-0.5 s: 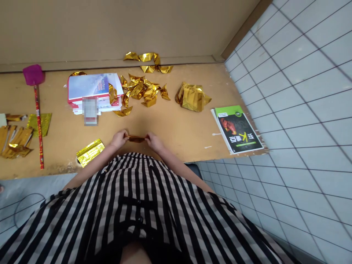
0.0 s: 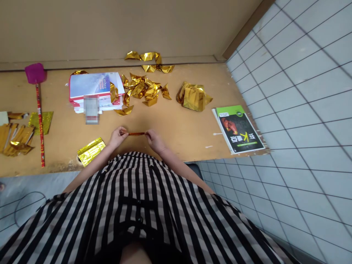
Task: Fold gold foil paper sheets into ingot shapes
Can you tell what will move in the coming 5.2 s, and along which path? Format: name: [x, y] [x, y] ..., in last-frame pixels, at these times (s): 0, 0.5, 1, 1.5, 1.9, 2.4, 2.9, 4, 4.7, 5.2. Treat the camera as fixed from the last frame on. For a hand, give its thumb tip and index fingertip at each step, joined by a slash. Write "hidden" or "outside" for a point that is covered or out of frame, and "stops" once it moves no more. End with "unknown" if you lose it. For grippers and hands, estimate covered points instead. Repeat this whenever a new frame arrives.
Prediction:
gold foil paper sheet: [136, 133] [136, 135] [136, 136] [138, 137] [137, 138] [138, 138] [139, 139] [138, 139] [148, 118] [156, 93]
left hand: [128, 133]/[125, 132] [129, 135]/[126, 137] [128, 135]/[127, 137] [131, 135]/[128, 138] [131, 136]/[127, 138] [133, 137]/[131, 137] [135, 139]/[134, 139] [135, 139]/[132, 139] [136, 131]/[133, 138] [138, 133]/[134, 140]
right hand: [144, 134]/[142, 136] [142, 136]/[141, 137] [143, 135]/[140, 135] [144, 136]/[140, 136] [144, 137]/[140, 136] [144, 137]/[141, 137] [144, 138]/[141, 137] [144, 137]/[140, 137] [151, 122]/[152, 121] [154, 94]/[158, 89]

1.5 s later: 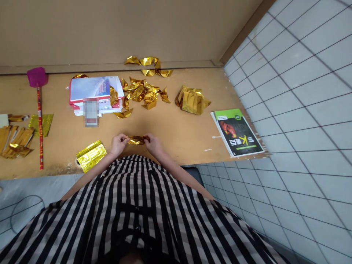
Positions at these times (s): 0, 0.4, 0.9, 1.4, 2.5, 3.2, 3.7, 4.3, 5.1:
gold foil paper sheet: [136, 140] [136, 141] [137, 141] [138, 142] [137, 142] [146, 121] [155, 97] hidden hidden
left hand: [129, 138]/[127, 140] [130, 139]/[126, 141] [132, 140]/[129, 140] [134, 142]/[133, 142] [134, 142]/[131, 142] [135, 134]/[132, 141] [137, 136]/[133, 143] stops
right hand: [142, 139]/[139, 139] [142, 139]/[139, 139] [143, 140]/[140, 140] [143, 140]/[140, 140] [143, 140]/[139, 140] [150, 125]/[151, 125] [153, 98]/[157, 92] [183, 111]/[187, 111] unknown

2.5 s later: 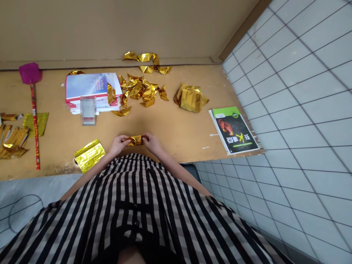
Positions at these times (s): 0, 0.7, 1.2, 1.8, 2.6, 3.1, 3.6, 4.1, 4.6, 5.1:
gold foil paper sheet: [136, 140] [145, 119] [153, 94] hidden hidden hidden hidden hidden hidden hidden
gold foil paper sheet: hidden hidden hidden [194, 98] [201, 100] [206, 100] [178, 113] [146, 130] [143, 134] [141, 135]
left hand: [132, 140]/[130, 141] [133, 132]/[130, 139] [136, 134]/[131, 141] stops
right hand: [141, 138]/[138, 138] [149, 123]/[149, 122] [151, 95]/[155, 90] [182, 109]/[185, 109] unknown

